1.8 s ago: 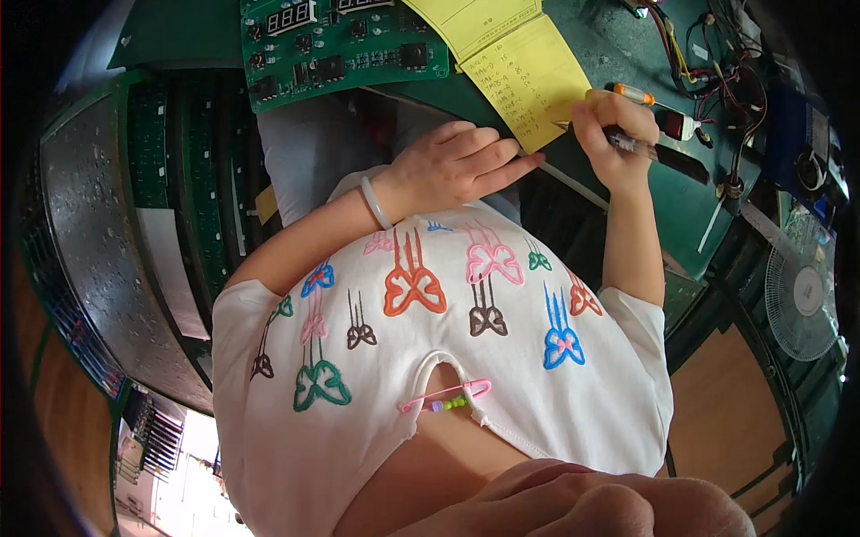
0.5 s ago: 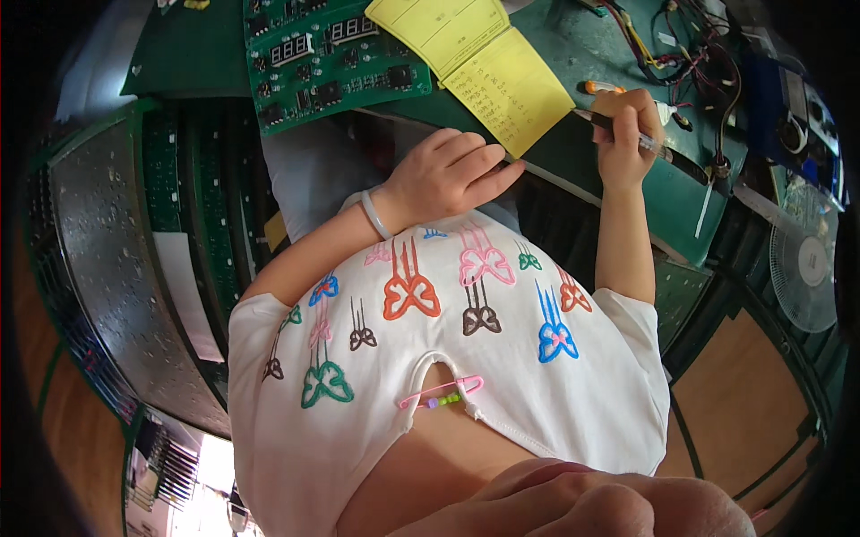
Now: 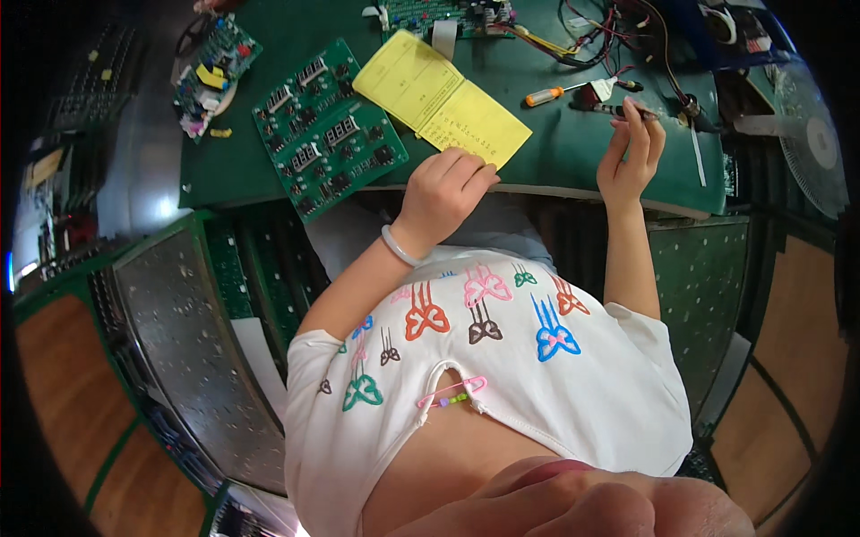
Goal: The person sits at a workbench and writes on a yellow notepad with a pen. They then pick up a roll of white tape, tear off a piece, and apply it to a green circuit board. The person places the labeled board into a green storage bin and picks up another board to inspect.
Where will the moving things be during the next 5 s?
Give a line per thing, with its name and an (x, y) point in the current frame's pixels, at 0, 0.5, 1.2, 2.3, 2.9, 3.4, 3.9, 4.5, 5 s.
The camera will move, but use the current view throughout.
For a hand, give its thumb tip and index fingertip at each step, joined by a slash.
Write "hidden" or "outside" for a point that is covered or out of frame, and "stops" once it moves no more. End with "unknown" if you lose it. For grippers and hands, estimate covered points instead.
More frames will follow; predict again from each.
yellow notepad: (437, 98) (415, 90) (444, 99) (481, 75) (530, 12) (489, 19) (500, 14) outside hidden
yellow paper slip: hidden hidden hidden hidden hidden outside outside hidden (182, 54)
black pen: (642, 114) (570, 157) (447, 167) (582, 150) (642, 96) (672, 45) (660, 35) outside hidden
left hand: (489, 181)/(490, 168) (362, 87)/(362, 80) (414, 78)/(413, 49) (445, 26)/(465, 6) outside (502, 9)/outside (506, 10)/outside outside (230, 119)/(180, 97)
right hand: (618, 122)/(621, 98) (534, 123)/(548, 100) (433, 156)/(433, 133) (531, 122)/(578, 108) (570, 67)/(610, 50) outside outside unknown

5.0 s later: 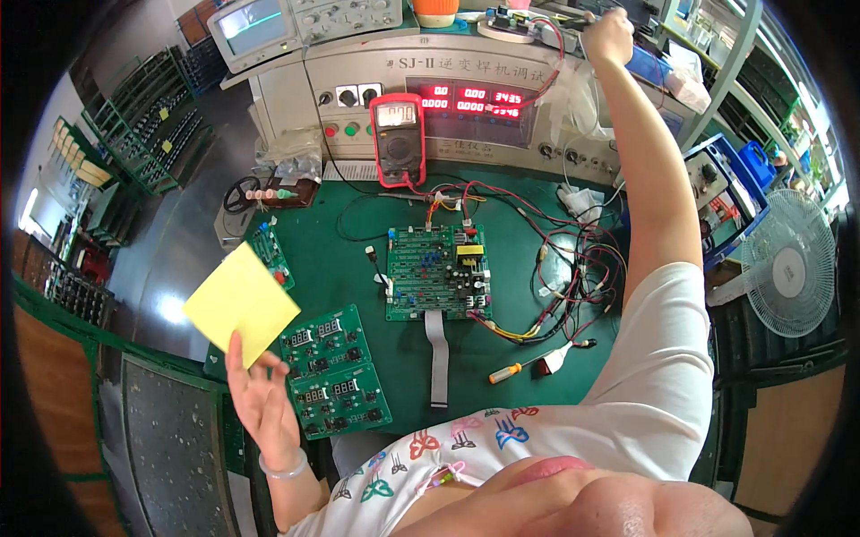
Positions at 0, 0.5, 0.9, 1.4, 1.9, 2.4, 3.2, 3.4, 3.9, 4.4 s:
yellow notepad: (538, 87) (578, 29) (578, 29) hidden hidden hidden hidden hidden hidden hidden
yellow paper slip: (242, 305) (229, 329) (218, 336) (222, 334) (225, 284) (263, 311) (207, 382) (209, 385) (276, 411) (201, 407)
black pen: (591, 17) (503, 62) (504, 47) (530, 5) (535, 193) (462, 433) outside outside (387, 490) (383, 499)
roll of white tape: (505, 30) (505, 30) (491, 28) (503, 18) (349, 243) (298, 473) outside outside (288, 527) (269, 501)
left hand: (277, 389)/(237, 331) (264, 399)/(230, 355) (257, 399)/(225, 359) (251, 397)/(227, 357) (301, 357)/(239, 314) (294, 367)/(276, 317) (254, 431)/(223, 393) (255, 430)/(216, 401) (308, 489)/(262, 426) (316, 485)/(221, 435)
right hand: (591, 14)/(610, 16) (498, 37)/(479, 25) (508, 30)/(502, 21) outside (441, 219)/(474, 151) (401, 449)/(427, 388) (331, 531)/(362, 529) (333, 527)/(360, 524) (335, 468)/(350, 477) (321, 473)/(343, 477)

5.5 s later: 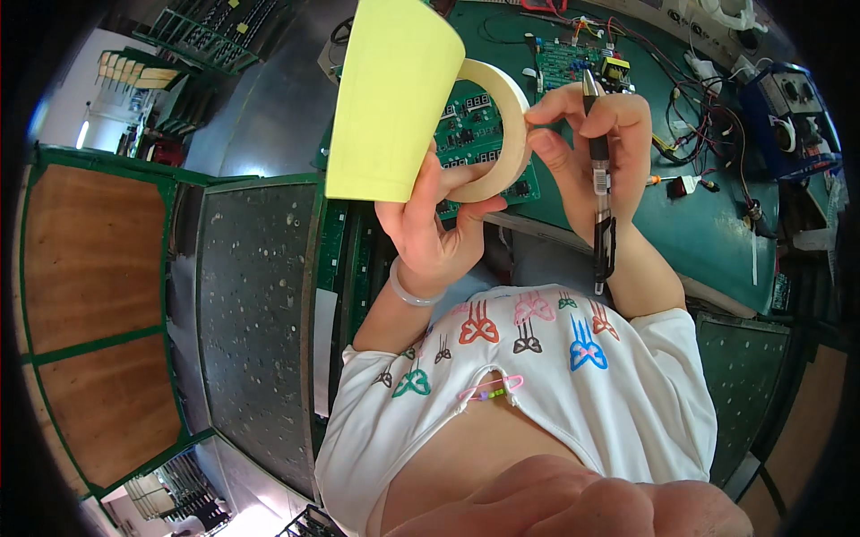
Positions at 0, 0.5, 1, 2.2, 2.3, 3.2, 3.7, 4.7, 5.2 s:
yellow paper slip: (390, 101) (400, 97) (431, 151) (483, 85) (487, 102) (476, 139) (360, 139) (420, 130) (398, 134)
black pen: (599, 181) (590, 183) (584, 180) (555, 182) (552, 181) (549, 214) (629, 251) hidden hidden
roll of white tape: (481, 132) (487, 137) (470, 139) (478, 130) (485, 140) (487, 159) (387, 157) outside outside
piece of white tape: hidden hidden hidden hidden (504, 150) (501, 178) (554, 185) hidden hidden
left hand: (494, 192)/(411, 143) (502, 195)/(433, 144) (495, 196)/(433, 153) (481, 151)/(472, 117) (481, 153)/(485, 129) (468, 178)/(470, 169) (351, 183)/(366, 163) (394, 154)/(386, 145) (397, 180)/(387, 174)
right hand: (530, 132)/(584, 119) (527, 136)/(577, 125) (526, 136)/(574, 128) (516, 155)/(531, 130) (515, 150)/(529, 129) (507, 181)/(529, 172) (586, 173)/(629, 177) unknown

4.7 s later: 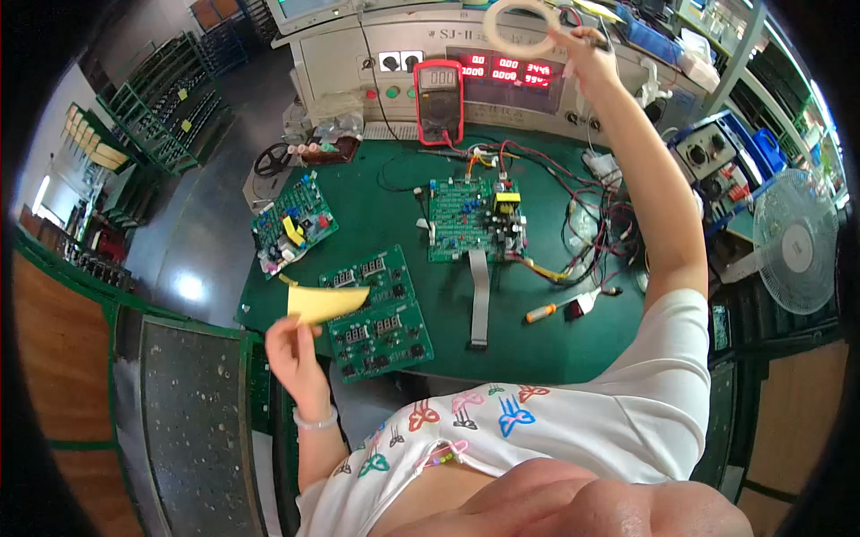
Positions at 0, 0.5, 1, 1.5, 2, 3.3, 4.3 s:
yellow paper slip: (324, 303) (304, 310) (368, 383) (379, 445) (373, 452) (450, 398) (432, 462)
black pen: (591, 39) outside (525, 316) (404, 397) (395, 397) (529, 384) (493, 438)
roll of white tape: (521, 27) (514, 7) hidden hidden hidden hidden hidden
piece of white tape: hidden hidden (450, 345) (366, 418) (363, 410) (493, 383) (468, 439)
green circuit board with digit displays: (372, 314) (372, 314) (372, 314) (372, 314) (372, 314) (373, 323) (310, 459)
left hand: (303, 327)/(295, 319) (307, 354)/(297, 348) (332, 398)/(342, 400) (347, 432)/(349, 444) (351, 437)/(352, 444) (378, 363)/(370, 348) (319, 496)/(299, 477)
right hand: (549, 26)/(564, 34) outside (466, 330)/(474, 282) (366, 402)/(344, 381) (370, 397)/(339, 378) (485, 389)/(508, 356) (457, 451)/(464, 418)

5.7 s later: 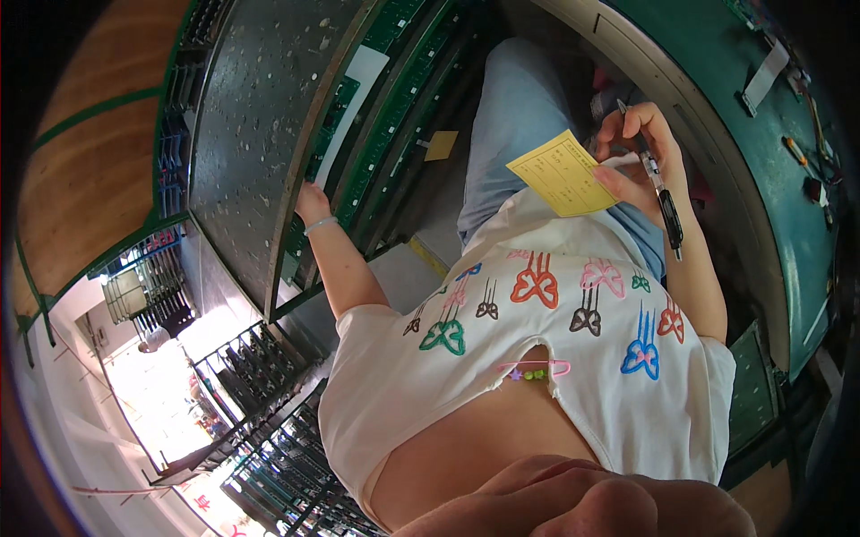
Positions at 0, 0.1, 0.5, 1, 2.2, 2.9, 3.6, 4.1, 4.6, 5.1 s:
yellow paper slip: (564, 175) (554, 161) (465, 155) (391, 155) (397, 155) (379, 146) (380, 142) hidden hidden hidden
black pen: (653, 177) (643, 162) (501, 136) (561, 122) (571, 154) (585, 151) (687, 183) (830, 260) stops
piece of white tape: (619, 161) (606, 147) (452, 144) (363, 155) (362, 147) (354, 141) hidden hidden hidden hidden
left hand: (297, 171)/(291, 164) (297, 169)/(289, 164) (427, 170)/(399, 143) (376, 154)/(378, 158) (366, 144)/(370, 157) (365, 145)/(356, 143) (359, 150)/(356, 142) (388, 121)/(369, 112) (656, 11)/outside outside
right hand: (598, 174)/(626, 136) (586, 160)/(611, 121) (469, 148)/(457, 116) (514, 124)/(519, 100) (534, 151)/(542, 132) (548, 146)/(558, 128) (665, 148)/(681, 141) unknown

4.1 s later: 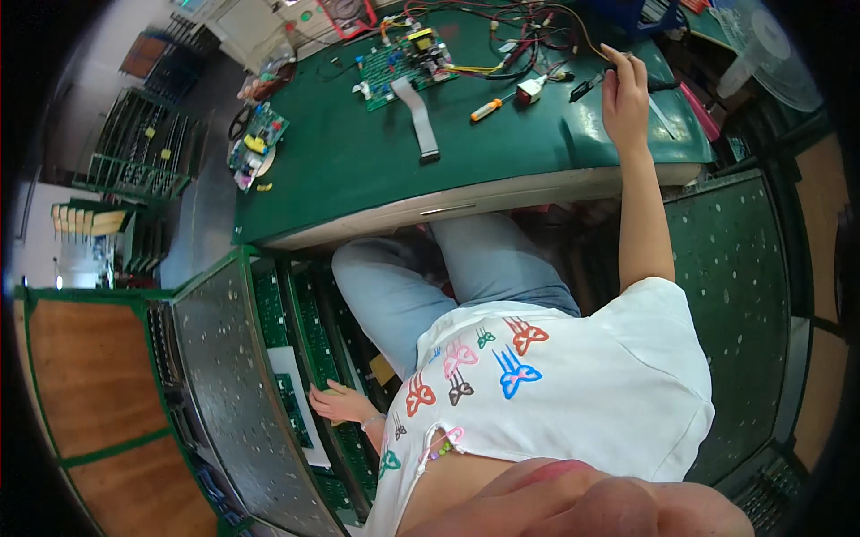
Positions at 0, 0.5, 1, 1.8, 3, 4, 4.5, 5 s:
dark green speckled rack lid: (726, 302) (726, 302) (726, 302) (716, 329) (715, 312) (720, 336) (748, 339) hidden
left hand: (325, 383)/(310, 386) (347, 188)/(332, 173) (353, 156)/(342, 142) (360, 145)/(361, 151) (360, 151)/(354, 147) stops
right hand: (607, 74)/(602, 48) (625, 64)/(626, 56) (601, 77)/(624, 61) (678, 346)/(674, 341) (713, 309)/(704, 310) (757, 363)/(735, 352) unknown

